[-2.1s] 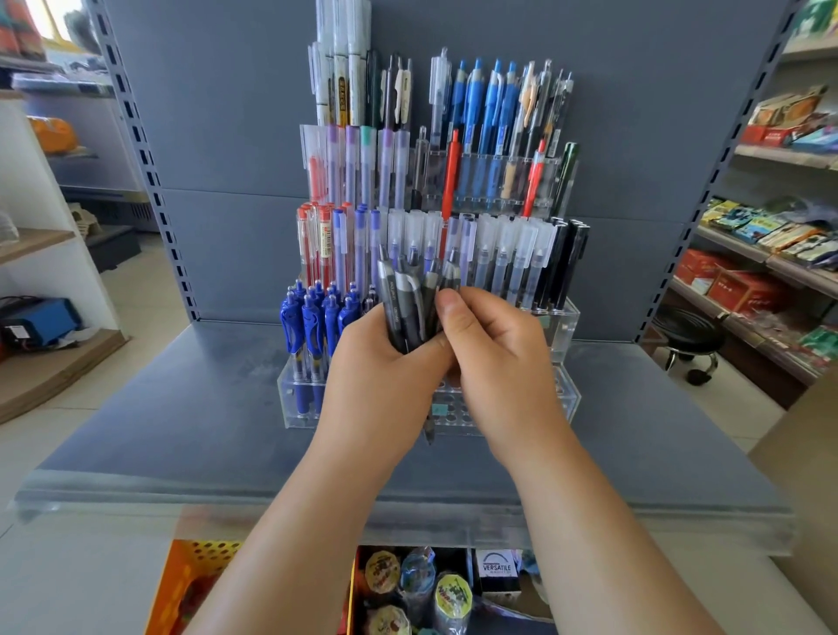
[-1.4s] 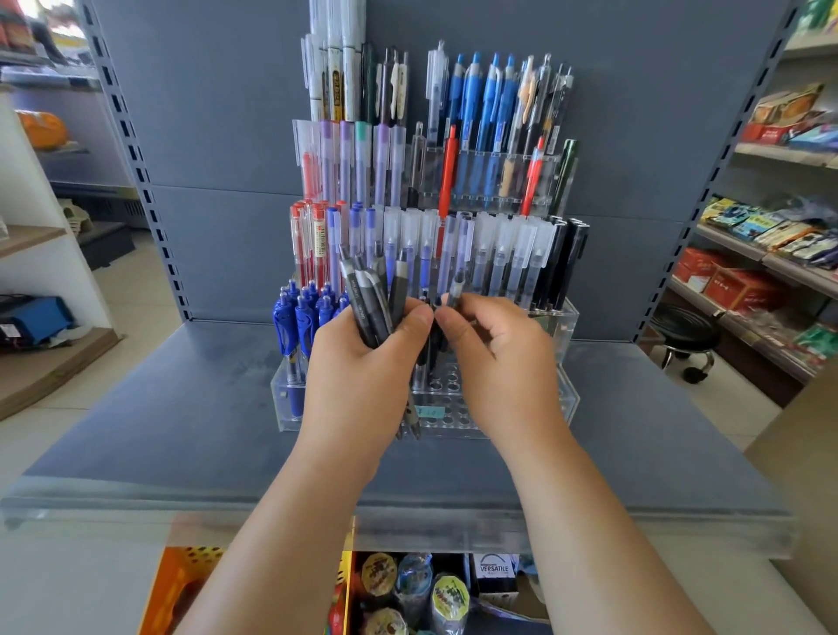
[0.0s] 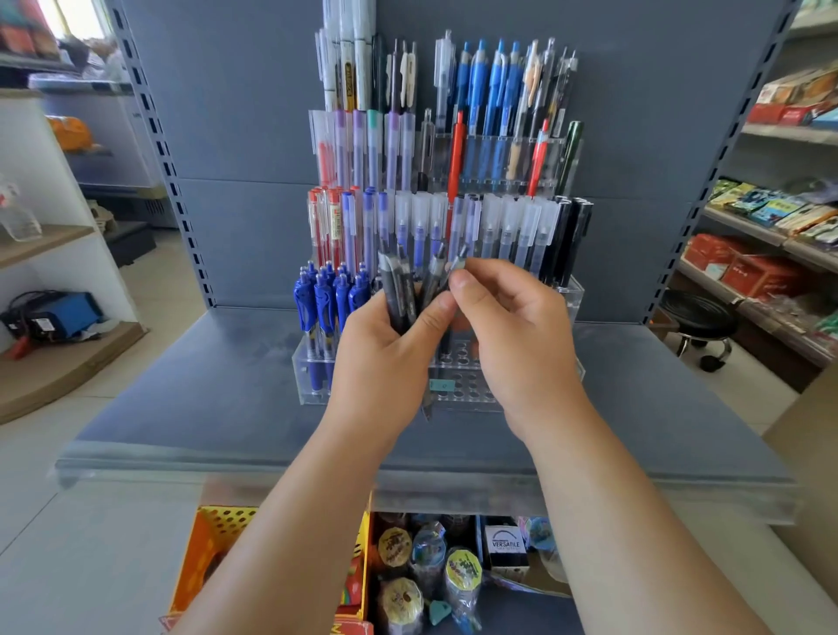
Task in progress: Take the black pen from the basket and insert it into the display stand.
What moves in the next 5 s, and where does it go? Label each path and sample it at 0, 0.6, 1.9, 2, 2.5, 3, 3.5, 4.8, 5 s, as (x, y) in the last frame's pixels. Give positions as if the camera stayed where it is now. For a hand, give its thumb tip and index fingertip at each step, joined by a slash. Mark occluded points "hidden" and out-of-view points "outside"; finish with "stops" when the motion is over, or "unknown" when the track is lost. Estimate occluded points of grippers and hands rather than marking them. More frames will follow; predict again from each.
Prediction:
bunch of black pens: (409, 301) (403, 288) (421, 310) (429, 311) (424, 291) (415, 289) (419, 289) hidden hidden
black pen with grey clip: (450, 281) (455, 312) hidden hidden hidden hidden hidden hidden hidden
black pen with grey clip: hidden hidden (467, 295) (475, 296) (493, 295) (473, 298) (463, 323) hidden hidden
black pen with grey clip: hidden hidden hidden hidden hidden hidden hidden (473, 307) (474, 289)
left hand: (451, 287)/(460, 290) (433, 276)/(434, 319) (485, 300)/(486, 289) (494, 296)/(496, 291) (469, 280)/(483, 295) (454, 273)/(465, 294) (443, 265)/(439, 295) (414, 287)/(468, 278) (417, 300)/(465, 269)
right hand: (455, 275)/(443, 276) (469, 268)/(462, 260) (485, 281)/(472, 276) (486, 283)/(479, 278) (514, 262)/(505, 252) (487, 264)/(478, 267) (467, 293)/(466, 291) (471, 303)/(468, 267) (474, 288)/(470, 258)

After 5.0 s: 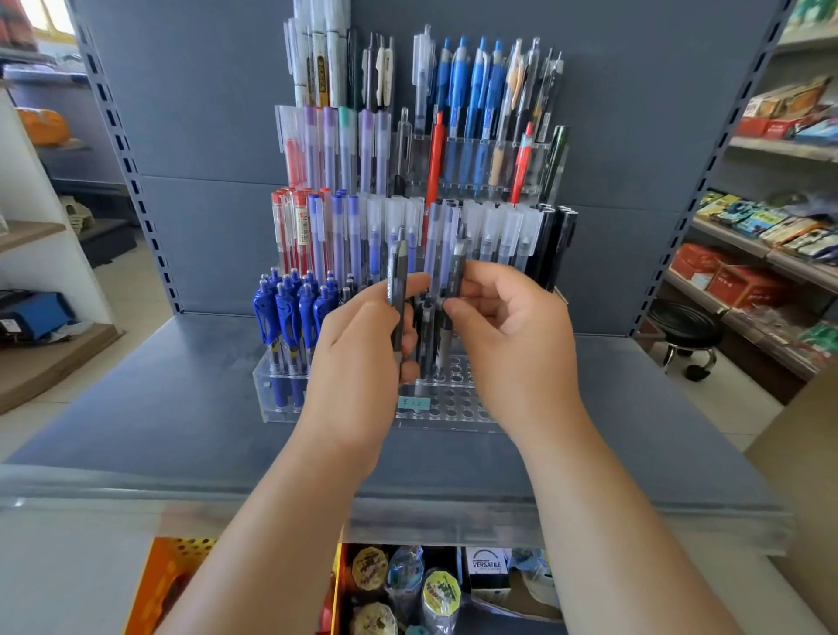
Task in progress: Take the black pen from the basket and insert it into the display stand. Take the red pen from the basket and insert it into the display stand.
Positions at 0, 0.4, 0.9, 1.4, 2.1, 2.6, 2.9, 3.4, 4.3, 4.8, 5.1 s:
black pen with grey clip: (450, 301) (454, 298) (445, 331) hidden hidden hidden hidden hidden hidden hidden hidden
black pen with grey clip: (398, 301) (401, 305) (408, 339) (420, 338) (452, 318) (440, 345) hidden hidden hidden hidden hidden
left hand: (386, 312)/(439, 280) (393, 323)/(443, 293) (400, 319)/(427, 309) (418, 331)/(426, 309) (381, 350)/(411, 328) (368, 359)/(400, 342) (347, 402)/(381, 363) outside outside outside outside
right hand: (450, 300)/(446, 268) (459, 299)/(456, 268) (445, 336)/(438, 311) (459, 311)/(452, 285) (458, 291)/(451, 278) (438, 342)/(445, 332) (391, 380)/(408, 334) outside outside outside outside

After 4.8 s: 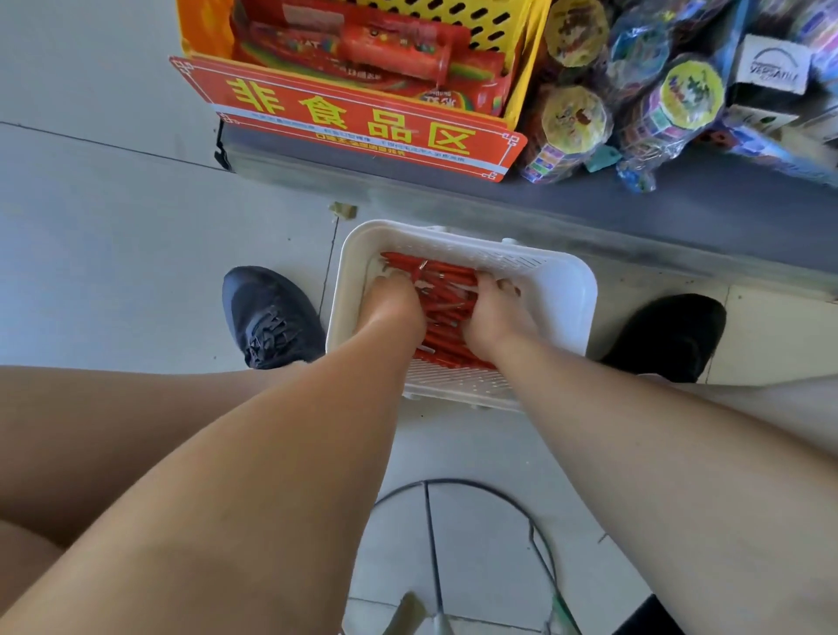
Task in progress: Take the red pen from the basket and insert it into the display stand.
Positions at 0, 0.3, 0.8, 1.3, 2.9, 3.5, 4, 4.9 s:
red retractable pen: hidden hidden (453, 291) (425, 300) (431, 296) (419, 304) (432, 308) hidden
red retractable pen: hidden hidden (415, 289) (410, 295) (407, 300) (403, 300) (412, 309) hidden
left hand: (397, 293)/(395, 283) (410, 301)/(421, 296) (409, 296)/(416, 286) (423, 304)/(432, 294) (430, 321)/(430, 317) (425, 305)/(427, 299) (436, 307)/(446, 306) unknown
right hand: (468, 312)/(475, 268) (491, 297)/(473, 304) (465, 319)/(457, 313) (434, 325)/(422, 334) (460, 325)/(457, 330) (465, 311)/(459, 303) (452, 289)/(444, 284) unknown

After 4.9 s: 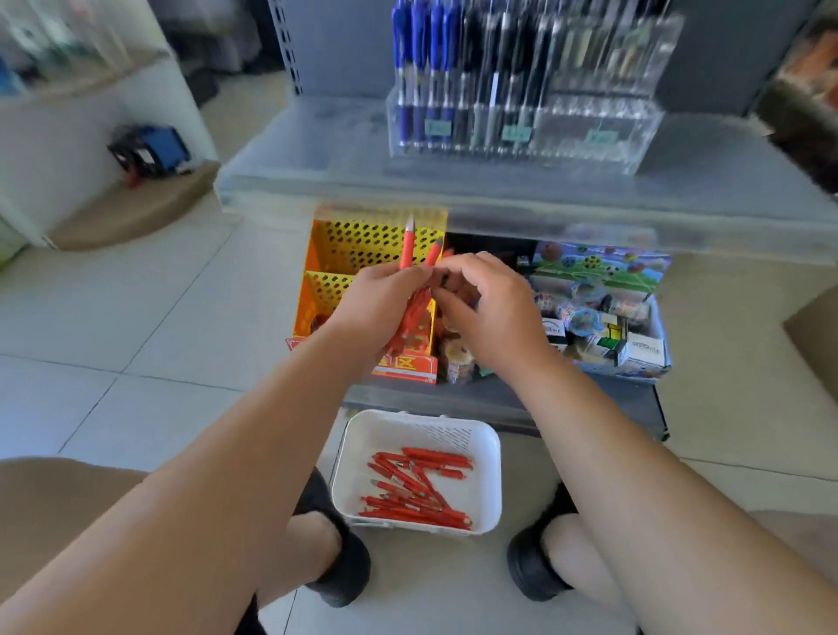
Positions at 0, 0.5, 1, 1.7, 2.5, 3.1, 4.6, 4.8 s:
red retractable pen: hidden (516, 145) outside outside (573, 32) (562, 65) hidden (577, 12)
red retractable pen: (423, 288) (513, 113) outside outside outside outside outside outside
red retractable pen: (405, 268) (467, 124) (521, 33) (539, 30) (512, 36) (518, 31) (508, 24) (513, 22)
left hand: (427, 268)/(435, 289) (518, 102)/(525, 120) (562, 11)/(578, 6) (581, 6)/(577, 27) outside/(552, 23) (539, 4)/outside (567, 27)/outside (528, 44)/outside
right hand: (433, 287)/(430, 268) (528, 107)/(525, 91) outside/(558, 1) outside/(556, 24) (574, 35)/(561, 25) (560, 75)/(557, 87) outside outside/(586, 8)

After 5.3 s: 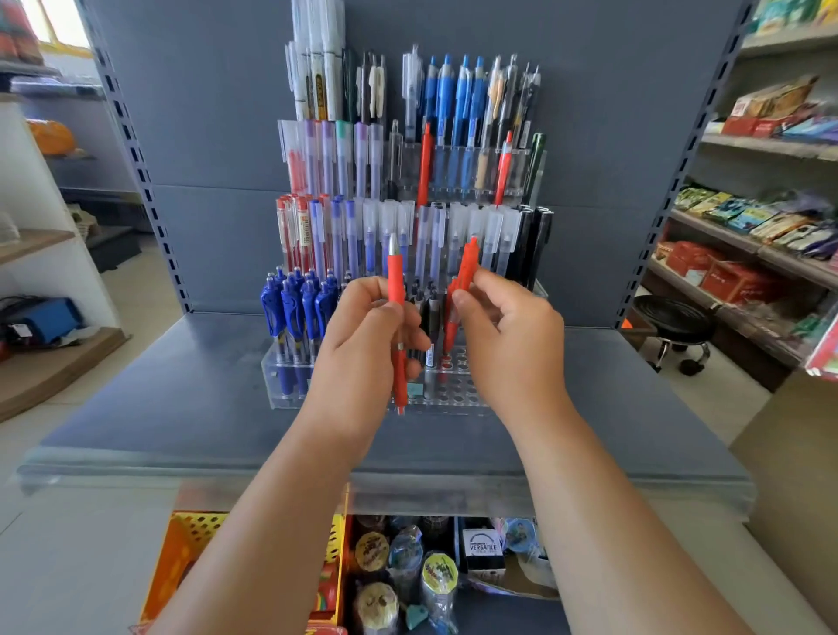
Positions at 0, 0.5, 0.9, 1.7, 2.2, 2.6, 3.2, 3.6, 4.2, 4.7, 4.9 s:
red retractable pen: (460, 295) (449, 317) (444, 312) (444, 312) (444, 312) (444, 312) hidden hidden hidden hidden hidden
red retractable pen: (397, 325) (399, 324) (401, 319) (390, 318) (396, 322) (401, 333) (422, 330) (429, 302) (449, 320) (452, 323) (449, 330)
left hand: (391, 308)/(406, 305) (399, 312)/(412, 309) (401, 313)/(414, 311) (392, 318)/(402, 311) (397, 323)/(408, 314) (403, 307)/(407, 298) (398, 320)/(444, 306) (426, 330)/(451, 311) (395, 337)/(416, 324) (399, 340)/(422, 328) (398, 343)/(422, 329)
right hand: (461, 289)/(453, 301) (452, 331)/(448, 325) (448, 317)/(438, 269) (436, 309)/(434, 284) (435, 305)/(433, 287) (443, 299)/(439, 274) (424, 337)/(413, 310) (427, 315)/(427, 301) (444, 315)/(450, 311) (447, 318)/(451, 316) (444, 327)/(451, 325)

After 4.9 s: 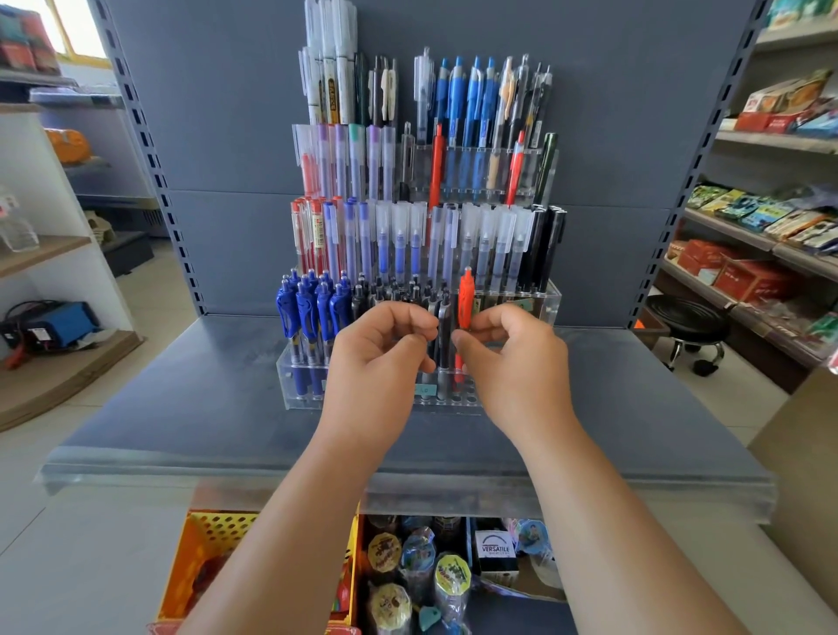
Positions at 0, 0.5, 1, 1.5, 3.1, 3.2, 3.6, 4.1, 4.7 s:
left hand: (412, 343)/(436, 329) (410, 343)/(434, 330) (409, 341)/(431, 328) (411, 347)/(434, 334) outside outside outside outside outside
right hand: (457, 327)/(464, 324) (458, 331)/(465, 327) (459, 335)/(469, 325) (462, 345)/(466, 341) outside outside outside outside outside

